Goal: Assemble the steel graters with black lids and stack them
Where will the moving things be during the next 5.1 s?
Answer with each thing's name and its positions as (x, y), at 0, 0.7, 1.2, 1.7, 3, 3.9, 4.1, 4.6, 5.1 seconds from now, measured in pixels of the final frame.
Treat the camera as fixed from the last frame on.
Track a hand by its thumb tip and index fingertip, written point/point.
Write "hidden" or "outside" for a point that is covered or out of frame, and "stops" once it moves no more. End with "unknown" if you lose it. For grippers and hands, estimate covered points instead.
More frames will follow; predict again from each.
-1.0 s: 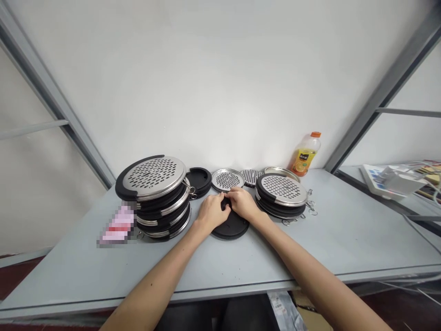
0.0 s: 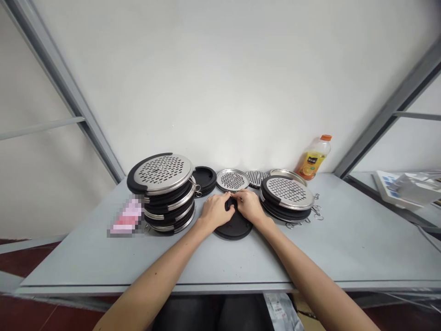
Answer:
round steel grater with black lid: (233, 222) (233, 221) (233, 221) (232, 220) (235, 189) (229, 202) (233, 202) (227, 203) (223, 207)
left hand: (232, 205)/(232, 194) (231, 201)/(232, 196) (231, 200)/(234, 195) (232, 248)/(237, 209) (225, 214)/(224, 193) (218, 210)/(232, 204) (221, 211)/(225, 199) (218, 204)/(219, 200) (228, 222)/(234, 204)
right hand: (238, 198)/(231, 201) (238, 197)/(231, 199) (239, 195)/(232, 194) (237, 191)/(231, 187) (245, 188)/(247, 178) (244, 179)/(247, 196) (259, 174)/(253, 189) (235, 196)/(233, 181) (239, 206)/(229, 198)

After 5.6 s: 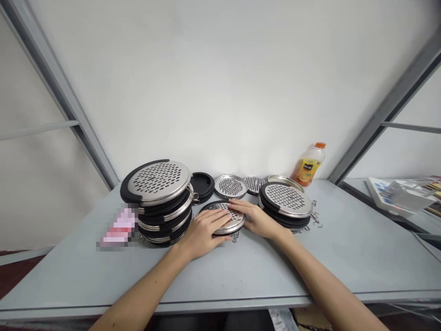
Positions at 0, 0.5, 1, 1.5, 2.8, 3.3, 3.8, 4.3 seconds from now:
round steel grater with black lid: (223, 218) (224, 216) (224, 212) (228, 206) (234, 208) (276, 172) (284, 187) (285, 191)
left hand: (231, 238)/(234, 216) (226, 228)/(228, 210) (222, 219)/(224, 207) (217, 212)/(218, 202) (214, 209)/(213, 195) (224, 222)/(226, 209) (225, 225)/(232, 223) (223, 223)/(229, 221)
right hand: (240, 219)/(227, 202) (239, 214)/(234, 201) (241, 205)/(235, 198) (246, 197)/(240, 195) (246, 214)/(239, 208) (282, 184)/(277, 171) (298, 201)/(277, 184) (281, 206)/(280, 190)

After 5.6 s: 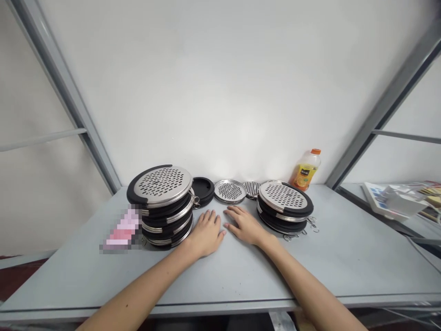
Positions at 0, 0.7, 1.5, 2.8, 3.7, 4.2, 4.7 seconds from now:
right hand: (226, 224)/(224, 211) (229, 220)/(228, 212) (237, 212)/(247, 198) (233, 216)/(238, 208) (313, 166)/(303, 164) (296, 195)/(293, 191) (302, 192)/(300, 189)

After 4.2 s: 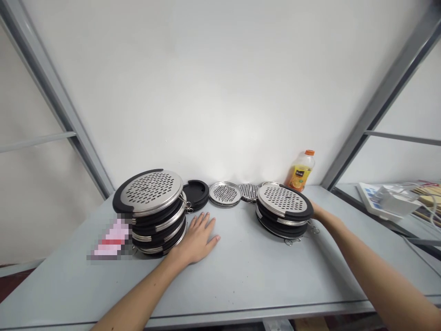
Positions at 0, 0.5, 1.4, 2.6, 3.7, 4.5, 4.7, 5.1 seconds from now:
round steel grater with black lid: (285, 200) (285, 200) (285, 200) (285, 200) (296, 205) stops
plain round steel tray: hidden (283, 186) (223, 215) (222, 235) stops
short stack of black-lidded steel graters: (281, 222) (281, 222) (281, 222) (281, 222) (291, 230) stops
left hand: (219, 237)/(215, 219) (219, 236)/(215, 219) (220, 233)/(217, 210) (222, 250)/(215, 219) (222, 251)/(216, 221) (222, 243)/(216, 221) stops
right hand: (291, 197)/(288, 193) (298, 194)/(295, 191) (240, 225)/(231, 225) (237, 225)/(232, 217) (249, 229)/(261, 208) (246, 204)/(246, 191) (245, 202)/(246, 193) (247, 201)/(245, 197)

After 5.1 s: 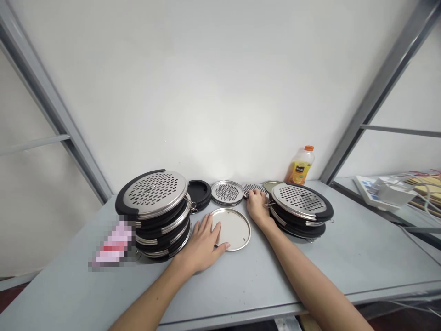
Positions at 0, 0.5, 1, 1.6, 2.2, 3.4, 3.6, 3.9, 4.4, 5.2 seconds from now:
perforated steel grater disc: (255, 191) (254, 191) (254, 188) (237, 208) (234, 223) (233, 228) stops
right hand: (250, 199)/(248, 195) (254, 196)/(249, 188) (250, 191)/(248, 187) (251, 213)/(246, 211) (254, 223)/(246, 219) (243, 243)/(235, 222) (244, 243)/(235, 222) (243, 244)/(235, 221) (245, 220)/(240, 215) (243, 221)/(235, 217)

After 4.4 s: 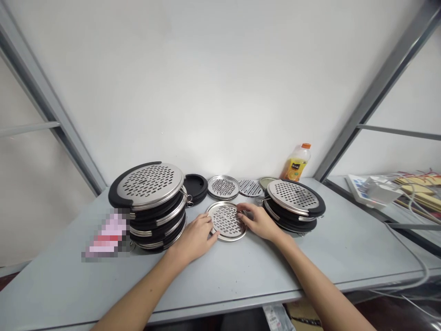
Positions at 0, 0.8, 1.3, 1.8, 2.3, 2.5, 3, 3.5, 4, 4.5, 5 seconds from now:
plain round steel tray: (226, 223) (226, 224) (234, 233) (232, 237) (224, 228) stops
perforated steel grater disc: (227, 220) (227, 223) (233, 231) (231, 235) (225, 225) stops
left hand: (219, 231)/(217, 231) (219, 229)/(217, 213) (227, 240)/(224, 215) (232, 259)/(225, 213) (229, 239)/(217, 211) (227, 241)/(220, 211) (228, 244)/(220, 209) (228, 251)/(219, 208) (230, 247)/(221, 211) (228, 251)/(221, 211) (226, 250)/(220, 211)
right hand: (240, 214)/(236, 209) (239, 215)/(231, 211) (236, 214)/(232, 215) (232, 217)/(227, 215) (236, 213)/(234, 220) (236, 214)/(235, 221) (236, 212)/(237, 224) (237, 213)/(236, 222) (228, 207)/(222, 206) (231, 210)/(223, 208) (228, 215)/(223, 209)

